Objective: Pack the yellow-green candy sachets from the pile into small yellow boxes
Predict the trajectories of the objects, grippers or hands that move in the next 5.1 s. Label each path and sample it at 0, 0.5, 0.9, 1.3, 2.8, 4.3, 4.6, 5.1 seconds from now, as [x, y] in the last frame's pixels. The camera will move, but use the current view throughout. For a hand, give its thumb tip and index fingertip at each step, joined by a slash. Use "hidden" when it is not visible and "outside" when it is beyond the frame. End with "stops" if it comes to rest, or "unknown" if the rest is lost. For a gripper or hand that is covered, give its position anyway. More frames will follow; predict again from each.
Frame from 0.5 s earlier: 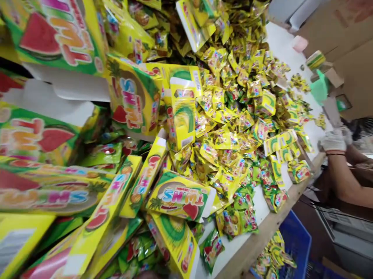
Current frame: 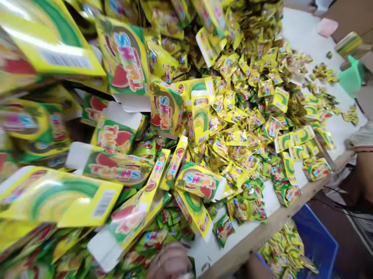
small yellow box: [175, 163] [175, 163] [175, 163] [175, 163] [175, 163] [175, 163] [175, 163] [207, 219]
yellow candy sachet: hidden hidden hidden hidden [274, 216] outside outside outside
green candy sachet: hidden hidden hidden hidden [205, 215] [220, 263] outside outside

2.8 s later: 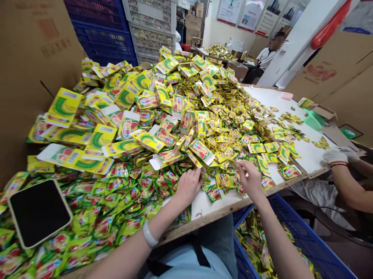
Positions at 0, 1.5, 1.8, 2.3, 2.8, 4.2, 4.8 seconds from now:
small yellow box: [188, 140] [188, 140] [188, 140] [202, 164] [202, 189] hidden hidden
yellow candy sachet: [237, 167] [222, 182] [218, 192] [243, 179] [209, 181] hidden hidden
green candy sachet: [202, 177] [205, 181] [217, 194] [241, 184] [209, 183] hidden hidden
yellow candy sachet: hidden hidden hidden hidden hidden [230, 177] [224, 188]
green candy sachet: hidden hidden hidden hidden hidden [206, 185] [200, 176]
left hand: [203, 180]/[201, 171] [207, 182]/[211, 185] [206, 190]/[214, 183] [202, 175]/[201, 168] [210, 201]/[205, 169] [207, 181]/[206, 178] [208, 180]/[204, 173]
right hand: [237, 167]/[234, 168] [214, 195]/[217, 179] [218, 196]/[213, 189] [237, 182]/[237, 183] [208, 186]/[206, 187] [233, 180]/[231, 180] [227, 185]/[223, 184]

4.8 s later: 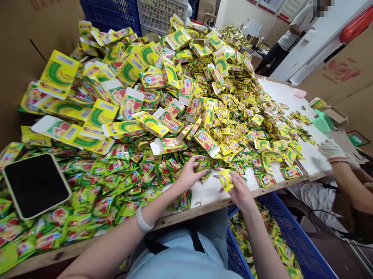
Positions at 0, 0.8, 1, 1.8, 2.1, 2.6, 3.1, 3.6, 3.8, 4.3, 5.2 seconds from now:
small yellow box: [207, 143] [207, 143] [207, 143] [204, 142] [205, 179] [208, 177] [206, 179] [203, 182] [205, 183] [208, 183] hidden
yellow candy sachet: [226, 180] [208, 168] [207, 170] [223, 150] [223, 185] [223, 166] [216, 173] [216, 177] [215, 178] hidden hidden
left hand: [210, 171]/[206, 163] [206, 166]/[208, 164] [207, 165]/[210, 164] [191, 158]/[193, 149] [209, 198]/[215, 171] [217, 197]/[210, 186] [214, 197]/[218, 168] [210, 199]/[213, 167] [210, 202]/[214, 170] [214, 197]/[213, 164] [208, 169]/[210, 167]
right hand: [229, 177]/[224, 176] [215, 169]/[211, 171] [210, 172]/[210, 167] [220, 150]/[221, 151] [224, 191]/[215, 188] [223, 172]/[222, 168] [215, 179]/[213, 180] [219, 179]/[221, 181] [218, 181]/[221, 186] [224, 184]/[219, 187] [222, 169]/[219, 172]

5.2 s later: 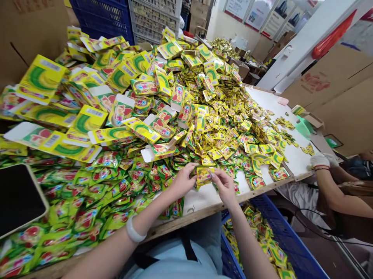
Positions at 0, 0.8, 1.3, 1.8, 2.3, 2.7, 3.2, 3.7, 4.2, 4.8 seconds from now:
small yellow box: [188, 137] [188, 137] [178, 140] [193, 164] [194, 169] [195, 174] [195, 177] [197, 185] [256, 153] hidden
yellow candy sachet: [204, 175] [203, 169] [207, 170] [203, 178] [205, 190] [205, 168] [204, 172] hidden hidden hidden
left hand: [200, 175]/[202, 172] [199, 176]/[203, 166] [170, 146]/[176, 139] unknown
right hand: [214, 174]/[211, 177] [200, 176]/[196, 176] [207, 177]/[204, 174] [204, 185]/[196, 180] [209, 194]/[203, 185] [209, 170]/[204, 168] [210, 176]/[203, 171] [210, 184]/[204, 190] [250, 160]/[251, 160] [229, 161]/[226, 162]

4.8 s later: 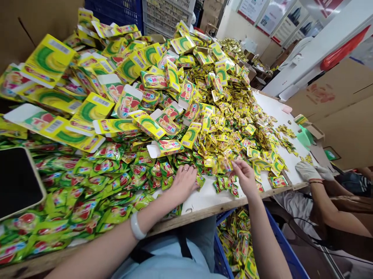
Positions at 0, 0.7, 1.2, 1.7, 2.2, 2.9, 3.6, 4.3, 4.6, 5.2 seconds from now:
small yellow box: [166, 147] [166, 147] [162, 148] [202, 160] [201, 180] [203, 190] hidden hidden hidden hidden
yellow candy sachet: [226, 164] [207, 180] [216, 171] [218, 179] [225, 168] hidden hidden hidden hidden hidden
yellow candy sachet: hidden hidden hidden hidden hidden hidden hidden [226, 170] [207, 178] [205, 166]
green candy sachet: hidden hidden hidden hidden hidden hidden hidden [185, 162] [194, 166] [199, 168]
left hand: [198, 184]/[198, 174] [206, 191]/[205, 186] [190, 165]/[192, 151] [202, 177]/[202, 154] [214, 190]/[210, 176] [206, 207]/[212, 175] [214, 195]/[208, 180] [187, 163]/[188, 162] [192, 158]/[192, 164] [202, 163]/[199, 168]
right hand: [232, 164]/[229, 164] [212, 177]/[211, 179] [214, 172]/[212, 170] [217, 176]/[216, 171] [224, 173]/[224, 167] [215, 194]/[210, 196] [227, 166]/[229, 156] [229, 174]/[229, 176] [212, 173]/[214, 177] [204, 169]/[204, 165]

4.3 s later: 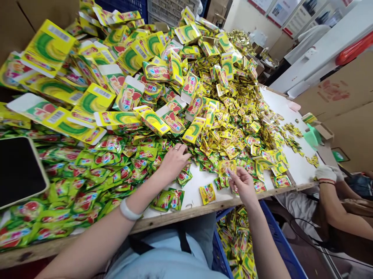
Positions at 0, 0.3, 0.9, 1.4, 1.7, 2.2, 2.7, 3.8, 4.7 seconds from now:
small yellow box: [194, 130] [194, 130] [194, 130] [197, 125] [202, 140] [204, 170] [205, 177] [211, 187] hidden
yellow candy sachet: [227, 167] [208, 174] [207, 162] [233, 168] [226, 164] [219, 165] [220, 173] hidden hidden
green candy sachet: [186, 157] [195, 162] [200, 164] hidden hidden hidden hidden hidden hidden
yellow candy sachet: [207, 194] [207, 194] [207, 194] [207, 194] [207, 194] [207, 194] [207, 194] hidden [216, 190]
left hand: [188, 159]/[190, 158] [194, 154]/[193, 159] [203, 159]/[200, 164] [195, 131]/[196, 125] [192, 149]/[194, 138] [216, 189]/[208, 185] [215, 193]/[210, 185] [215, 209]/[220, 177] [206, 171]/[206, 171]
right hand: [230, 172]/[231, 173] [214, 170]/[215, 173] [205, 166]/[205, 161] [233, 167]/[233, 170] [228, 165]/[227, 165] [219, 168]/[216, 164] [218, 175]/[212, 173] [218, 196]/[215, 191] [223, 185]/[225, 185]

